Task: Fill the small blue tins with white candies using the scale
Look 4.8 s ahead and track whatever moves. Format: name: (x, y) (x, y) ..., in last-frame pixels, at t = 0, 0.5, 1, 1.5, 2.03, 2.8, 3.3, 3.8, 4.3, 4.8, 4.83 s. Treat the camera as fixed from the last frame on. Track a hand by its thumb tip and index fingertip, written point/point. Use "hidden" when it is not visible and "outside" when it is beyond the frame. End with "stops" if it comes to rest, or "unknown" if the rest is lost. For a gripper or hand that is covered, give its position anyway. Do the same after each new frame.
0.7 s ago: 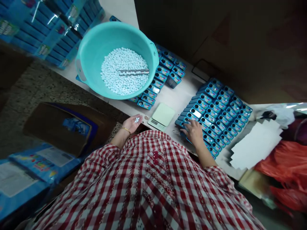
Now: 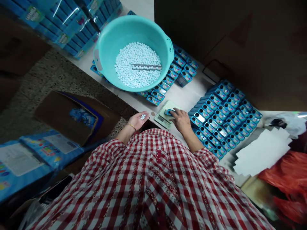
small blue tin: (170, 113) (172, 114) (172, 114) (171, 113) (168, 114) (173, 113) (173, 113) (173, 113) (173, 113) (183, 82) (183, 83)
handful of white candies: (143, 117) (143, 115) (143, 115) (151, 115) (161, 113) (147, 115) (144, 116) (155, 112) (163, 107) (148, 110) (148, 110)
left hand: (144, 113)/(145, 110) (144, 112)/(145, 110) (144, 112)/(146, 109) (151, 110)/(154, 109) (162, 107)/(166, 108) (149, 111)/(150, 110) (145, 115)/(146, 110) (159, 113)/(160, 109) (167, 108)/(169, 105) (152, 110)/(151, 107) (152, 110)/(151, 107)
right hand: (171, 117)/(170, 112) (179, 119)/(182, 110) (174, 119)/(177, 109) (173, 118)/(172, 110) (172, 119)/(168, 112) (176, 117)/(181, 108) (185, 117)/(188, 111) (178, 118)/(181, 110) (175, 118)/(177, 110) (186, 88)/(186, 83) (187, 90)/(188, 85)

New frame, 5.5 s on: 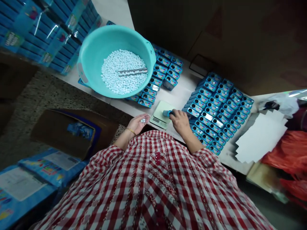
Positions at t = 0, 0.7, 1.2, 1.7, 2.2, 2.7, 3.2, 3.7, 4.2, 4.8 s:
small blue tin: (168, 114) (166, 113) (166, 113) (155, 117) (165, 114) (166, 115) stops
handful of white candies: (143, 120) (139, 121) (144, 115) (149, 114) (153, 114) (156, 113) (153, 114) (141, 122) stops
left hand: (145, 116)/(146, 114) (141, 119)/(141, 116) (148, 115)/(148, 114) (146, 109)/(150, 109) (153, 108)/(156, 108) (157, 108)/(159, 109) (153, 108)/(156, 107) (141, 117)/(144, 115) (140, 119)/(143, 117) (141, 118)/(144, 114)
right hand: (173, 118)/(170, 117) (178, 116)/(177, 112) (174, 119)/(175, 112) (161, 119)/(159, 112) (162, 118)/(157, 112) (165, 120)/(159, 115) (169, 117)/(170, 111) (170, 121)/(173, 113) (176, 122)/(177, 117) (174, 118)/(177, 111)

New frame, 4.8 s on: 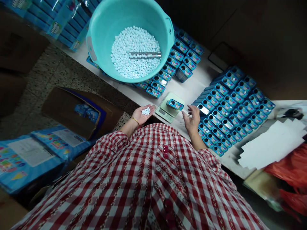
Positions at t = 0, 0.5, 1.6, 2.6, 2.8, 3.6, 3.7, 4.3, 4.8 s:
small blue tin: (175, 105) (180, 79) stops
handful of white candies: (146, 111) (143, 109) (144, 112) (147, 112) (148, 111) (157, 107) (158, 106) (154, 108) (141, 111)
left hand: (147, 107)/(151, 104) (144, 106)/(148, 102) (145, 109)/(149, 105) (148, 109)/(151, 104) (149, 108)/(152, 103) (158, 100)/(161, 100) (159, 100)/(163, 100) (155, 103)/(158, 102) (142, 106)/(145, 104)
right hand: (183, 112)/(186, 104) (181, 85)/(183, 78) (174, 109)/(174, 103) (176, 110)/(179, 101) (175, 110)/(178, 101) (168, 111)/(164, 105) (169, 111)/(165, 105) (174, 108)/(177, 103) (190, 110)/(197, 102)

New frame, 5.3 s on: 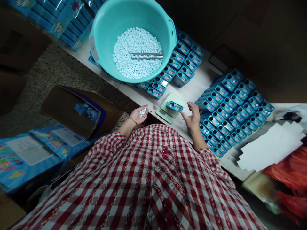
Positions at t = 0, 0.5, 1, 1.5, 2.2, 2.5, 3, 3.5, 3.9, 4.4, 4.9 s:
small blue tin: (175, 107) (174, 107) (169, 110) (174, 109) (174, 108) (174, 108) (179, 95) (178, 85) stops
small blue tin: hidden hidden hidden hidden hidden hidden hidden (202, 105) (198, 109) (185, 112) (188, 113)
pale green digital scale: (169, 109) (169, 109) (169, 109) (169, 109) (169, 109) (169, 109) (169, 109) (169, 109) (173, 109) (180, 115) (180, 115)
handful of white candies: (142, 112) (149, 111) (159, 108) (150, 110) (144, 112) (143, 112) (143, 110) (151, 111) (155, 111) (160, 111) (155, 115)
left hand: (146, 108)/(147, 106) (151, 107)/(152, 106) (161, 102)/(162, 103) (151, 104)/(153, 105) (144, 107)/(146, 107) (144, 107)/(146, 106) (143, 105)/(146, 104) (155, 107)/(156, 107) (167, 106)/(167, 103) (164, 107)/(166, 107) (156, 112)/(161, 110)
right hand: (181, 112)/(186, 103) (173, 111)/(176, 103) (170, 113)/(167, 105) (174, 112)/(176, 104) (181, 115)/(188, 106) (175, 114)/(181, 103) (179, 99)/(181, 93) (199, 106)/(201, 102) (200, 113)/(199, 111) (187, 117)/(188, 111) (197, 119)/(199, 114)

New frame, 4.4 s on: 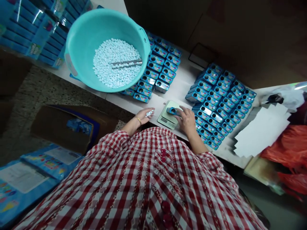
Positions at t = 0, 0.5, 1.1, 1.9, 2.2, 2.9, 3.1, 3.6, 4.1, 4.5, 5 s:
small blue tin: (173, 111) (176, 112) (176, 112) (177, 112) (175, 113) (167, 116) (167, 117) (175, 113) stops
handful of white candies: (150, 114) (145, 119) (156, 122) (150, 116) (148, 117) (154, 114) (155, 114) (153, 113) (147, 116) (149, 129) (145, 130)
left hand: (153, 109)/(154, 109) (146, 116)/(150, 113) (160, 117)/(163, 115) (152, 113)/(155, 110) (150, 113)/(153, 111) (155, 108)/(159, 107) (156, 109)/(160, 108) (154, 109)/(157, 108) (149, 112)/(151, 110) (153, 127)/(156, 124) (148, 128)/(153, 123)
right hand: (175, 116)/(175, 110) (185, 116)/(187, 111) (163, 123)/(160, 117) (177, 116)/(180, 110) (176, 117)/(178, 111) (172, 120)/(170, 112) (172, 121)/(170, 113) (177, 117)/(179, 111) (180, 120)/(186, 111) (154, 129)/(151, 126) (151, 129)/(149, 128)

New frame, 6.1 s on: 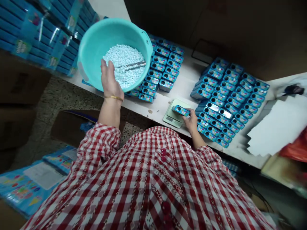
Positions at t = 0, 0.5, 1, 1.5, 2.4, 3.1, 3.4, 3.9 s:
small blue tin: (181, 111) (173, 111) (180, 110) stops
left hand: (117, 65)/(122, 61) (163, 101)/(170, 102) (158, 105)/(163, 104) (154, 113)/(155, 108) (163, 112)/(171, 112) (159, 110)/(164, 107) (157, 113)/(160, 106) (160, 108)/(161, 109)
right hand: (182, 115)/(185, 109) (177, 117)/(174, 108) (181, 114)/(184, 108) (200, 114)/(204, 107) (165, 121)/(162, 118) (193, 110)/(190, 108) (197, 111)/(193, 110) (184, 114)/(187, 108)

